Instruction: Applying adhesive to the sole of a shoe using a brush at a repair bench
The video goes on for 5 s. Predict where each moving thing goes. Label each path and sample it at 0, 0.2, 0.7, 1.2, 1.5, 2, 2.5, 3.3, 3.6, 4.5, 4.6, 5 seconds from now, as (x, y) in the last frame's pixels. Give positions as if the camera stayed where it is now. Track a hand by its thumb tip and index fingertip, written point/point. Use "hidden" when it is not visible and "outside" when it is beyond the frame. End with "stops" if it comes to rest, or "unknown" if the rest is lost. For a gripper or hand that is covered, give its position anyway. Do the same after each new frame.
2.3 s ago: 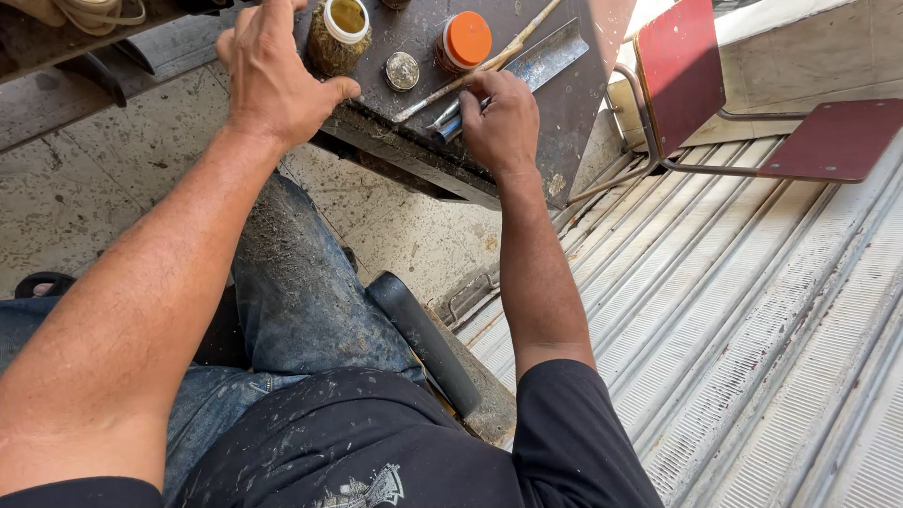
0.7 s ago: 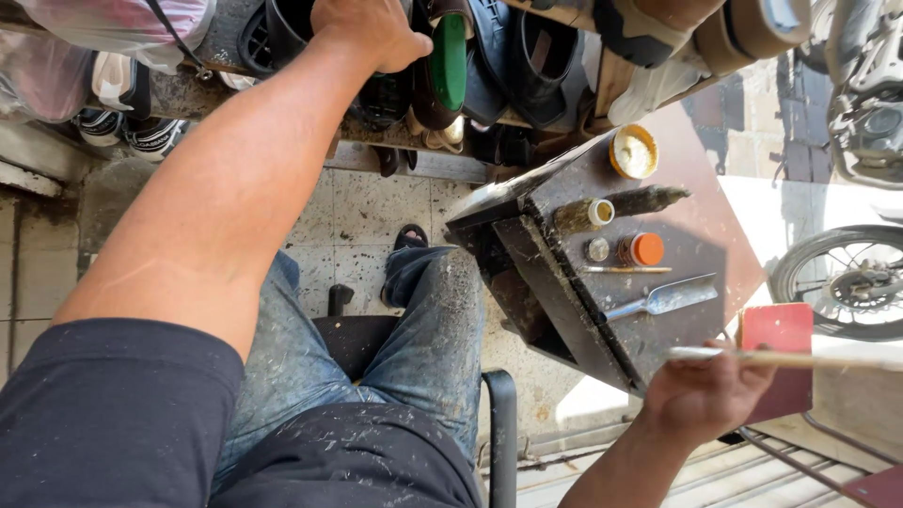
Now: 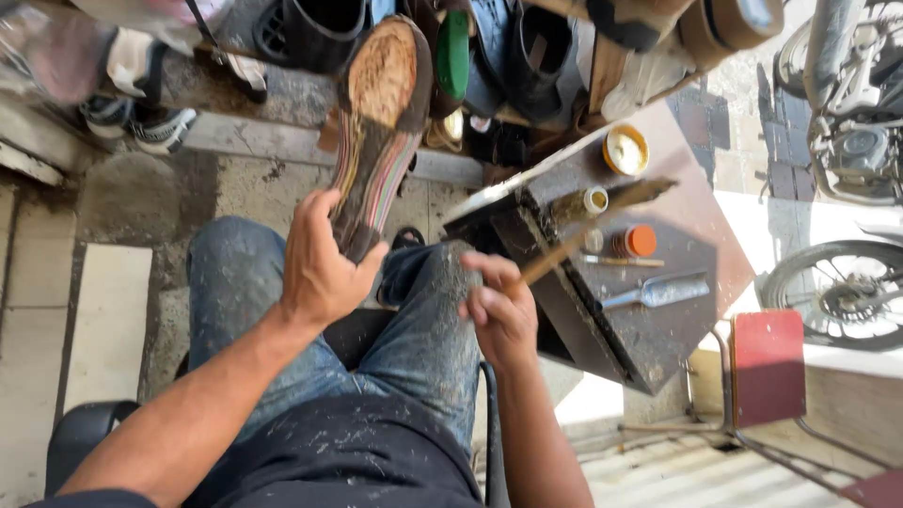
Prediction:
dark shoe with worn sole and striped sides: (378, 130) (399, 232) (408, 324) (397, 318) (388, 304) (403, 313) stops
long wooden-handled brush: (571, 244) (536, 178) (522, 238) (719, 240) (784, 241) (751, 214) (700, 193) (668, 242) (670, 261) (534, 316) (532, 315) (514, 342)
left hand: (383, 242)/(336, 193) (384, 329)/(348, 291) (401, 335)/(395, 253) (400, 309)/(411, 258) (390, 291)/(394, 249) (410, 295)/(416, 253) (417, 296)/(423, 256) (406, 247)/(432, 267) stops
right hand: (482, 298)/(483, 266) (456, 258)/(467, 215) (416, 328)/(440, 279) (658, 239)/(643, 236) (665, 201)/(663, 207) (628, 215)/(630, 203) (628, 208)/(632, 195) (648, 216)/(642, 221) (660, 225)/(641, 225) (478, 289)/(490, 284) (477, 285)/(486, 282) (462, 290)/(472, 297)

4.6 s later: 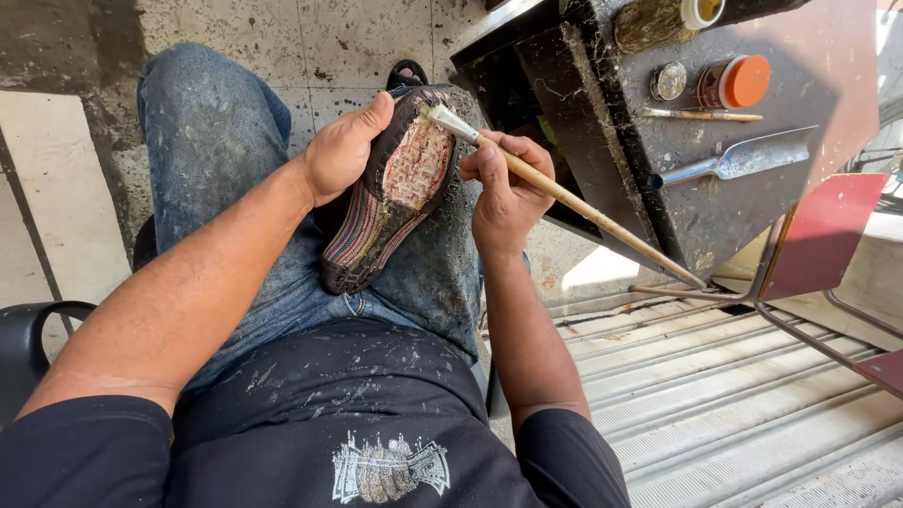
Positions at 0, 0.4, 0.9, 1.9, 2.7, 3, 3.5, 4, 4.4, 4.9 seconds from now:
dark shoe with worn sole and striped sides: (398, 189) (396, 188) (392, 186) (389, 188) (390, 189) (390, 187) (381, 193) (319, 207) (290, 239) (288, 239)
long wooden-handled brush: (564, 196) (537, 236) (535, 239) (577, 190) (584, 192) (515, 246) (520, 270) (441, 314) (413, 359) (418, 360)
left hand: (385, 94)/(429, 120) (382, 92)/(427, 121) (376, 91)/(425, 123) (376, 93)/(417, 133) (375, 95)/(385, 143) (376, 95)/(393, 130) (393, 71)/(426, 101) (258, 101)/(315, 103) (205, 173)/(271, 155) (204, 168)/(273, 158)
right hand: (488, 149)/(502, 146) (466, 160)/(480, 170) (452, 166)/(467, 175) (475, 155)/(491, 156) (465, 155)/(479, 161) (454, 148)/(469, 163) (438, 179)/(456, 187) (365, 229)/(377, 236) (320, 284)/(324, 289) (316, 278)/(326, 287)

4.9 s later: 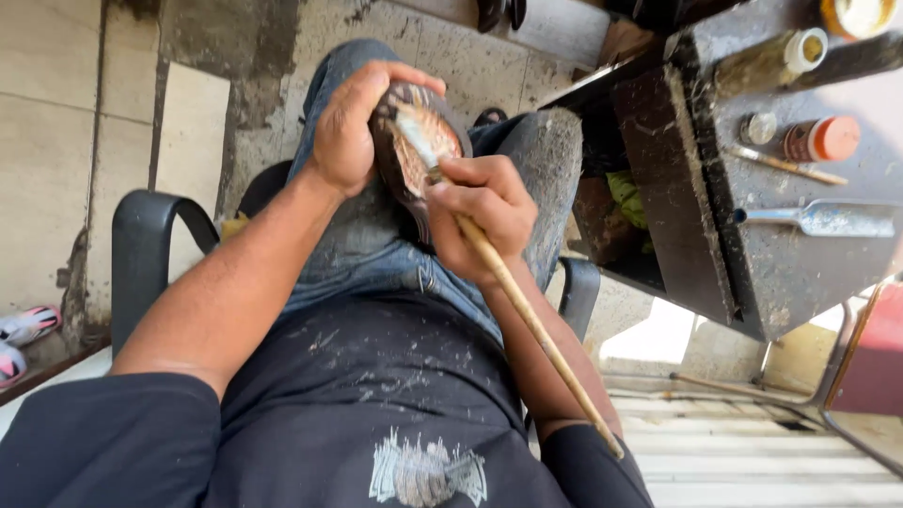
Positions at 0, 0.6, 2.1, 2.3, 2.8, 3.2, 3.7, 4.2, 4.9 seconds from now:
dark shoe with worn sole and striped sides: (416, 158) (438, 161) (470, 196) stops
long wooden-handled brush: (508, 285) (558, 233) (609, 270) (604, 274) (605, 286) (603, 264) (596, 263) (619, 232) (665, 225)
left hand: (380, 73)/(427, 86) (396, 68)/(451, 58) (554, 110)/(531, 154) (550, 108)/(538, 149) (549, 110)/(531, 154) stops
right hand: (438, 185)/(444, 196) (473, 161)/(472, 166) (526, 215)/(525, 225) (528, 220)/(522, 229) (527, 215)/(527, 226) (515, 223)/(519, 233) (516, 217)/(516, 224) (541, 189)/(549, 200) (594, 173)/(605, 178)

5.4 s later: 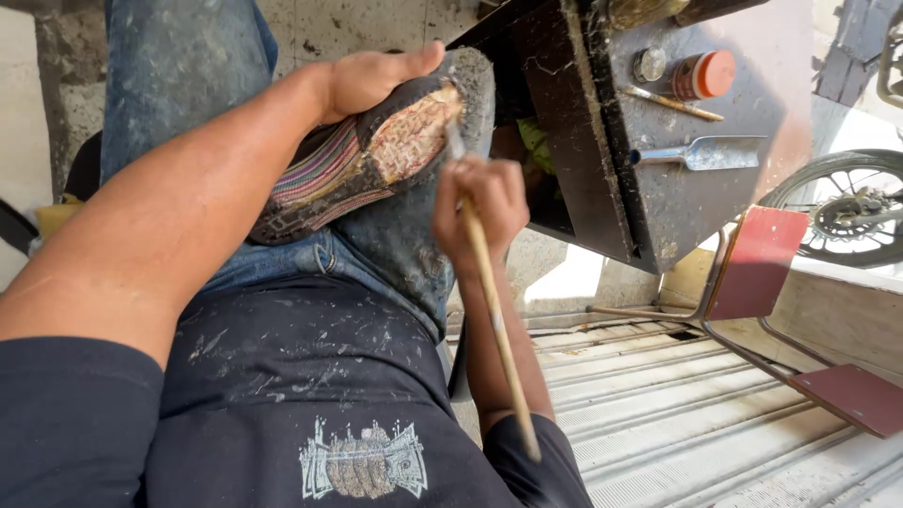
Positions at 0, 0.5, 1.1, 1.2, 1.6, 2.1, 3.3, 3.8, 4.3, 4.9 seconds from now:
dark shoe with worn sole and striped sides: (363, 158) (360, 13) (405, 71) (394, 66) (394, 53) (410, 105) (411, 157) (403, 173) (404, 167) (392, 167)
long wooden-handled brush: (491, 289) outside outside outside (811, 49) (749, 85) (593, 326) (581, 326) (529, 354) (547, 335)
left hand: (437, 47)/(436, 117) outside (380, 145)/outside (370, 144)/outside (394, 137)/outside (393, 189)/(392, 17) (410, 232)/(382, 83) (406, 247)/(379, 111) (402, 242)/(376, 102) (395, 239)/(362, 98)
right hand: (448, 165)/(457, 184) (794, 31)/(801, 12) outside outside (794, 9)/(788, 15) (747, 34)/(739, 34) (478, 187)/(494, 200) (471, 210)/(490, 225) (444, 244)/(449, 255) (462, 202)/(478, 221)

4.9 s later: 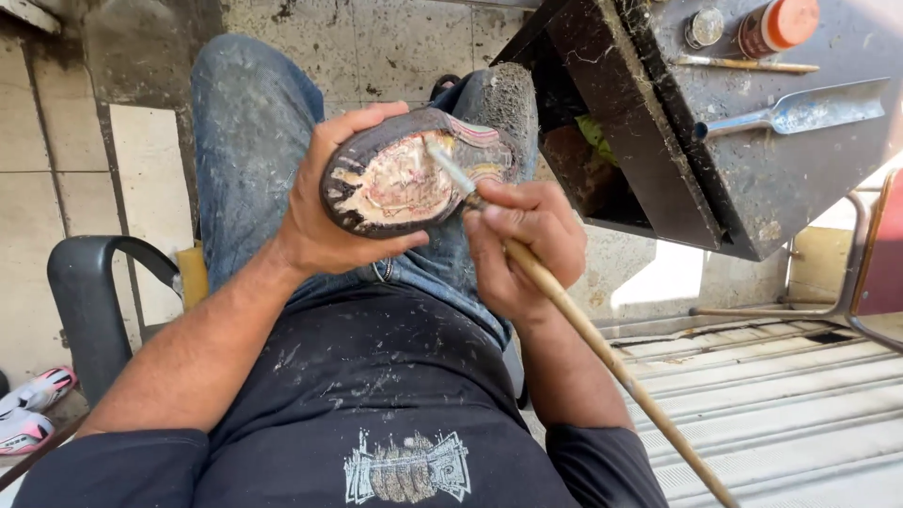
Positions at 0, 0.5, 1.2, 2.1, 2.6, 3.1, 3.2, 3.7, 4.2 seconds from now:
dark shoe with worn sole and striped sides: (413, 172) (414, 165) (407, 162) (403, 154) (395, 137) (398, 154) (401, 151) (396, 159) (399, 159)
long wooden-handled brush: (581, 325) (616, 273) (617, 280) (590, 312) (622, 263) (591, 288) (550, 297) (607, 300) (618, 269)
left hand: (425, 239)/(378, 114) (419, 229)/(372, 102) (415, 231)/(368, 103) (412, 224)/(373, 90) (404, 213)/(364, 85) (414, 225)/(375, 94) (416, 225)/(374, 92) (408, 223)/(365, 93) (405, 223)/(360, 99)
right hand: (484, 197)/(499, 214) (512, 183)/(527, 190) (484, 199)/(503, 207) (429, 213)/(441, 219) (468, 214)/(480, 222) (455, 173)/(475, 184) (434, 195)/(451, 201) (467, 206)/(492, 217) (494, 175)/(509, 190)

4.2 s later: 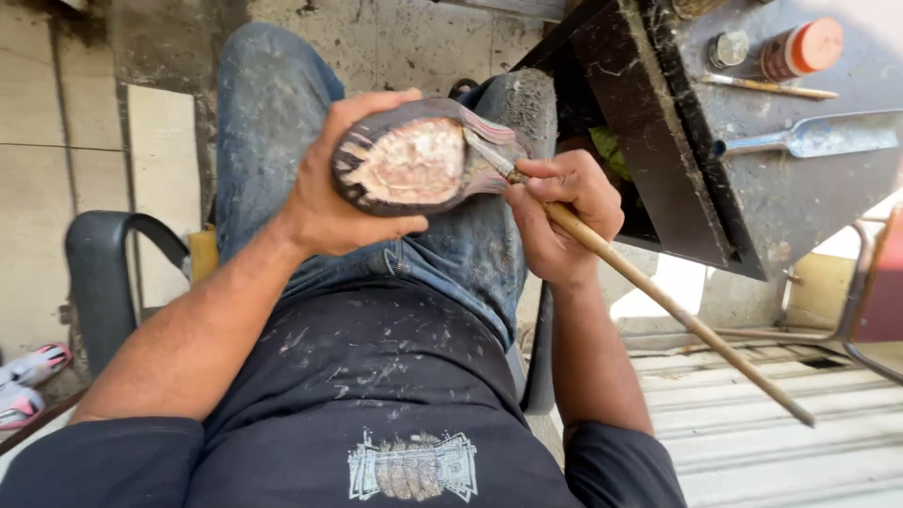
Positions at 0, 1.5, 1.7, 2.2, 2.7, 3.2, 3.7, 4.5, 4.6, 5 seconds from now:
dark shoe with worn sole and striped sides: (423, 157) (426, 150) (424, 148) (414, 119) (452, 66) (441, 65) (445, 62) (445, 76) (445, 76) (451, 65)
long wooden-handled brush: (635, 277) (715, 210) (699, 205) outside outside outside (866, 71) (703, 151) (683, 175) (675, 166)
left hand: (424, 221)/(391, 95) (422, 214)/(389, 91) (419, 213)/(385, 92) (421, 195)/(394, 55) (458, 144)/outside (447, 148)/outside (454, 143)/(412, 0) (454, 153)/(411, 18) (455, 153)/(411, 18) (457, 145)/(419, 5)
right hand: (515, 178)/(530, 193) (539, 156)/(555, 162) (532, 158)/(551, 160) (820, 50)/(831, 65) outside outside (884, 38)/(834, 29) (553, 100)/(571, 102) (549, 99)/(565, 105) (557, 110)/(576, 111)

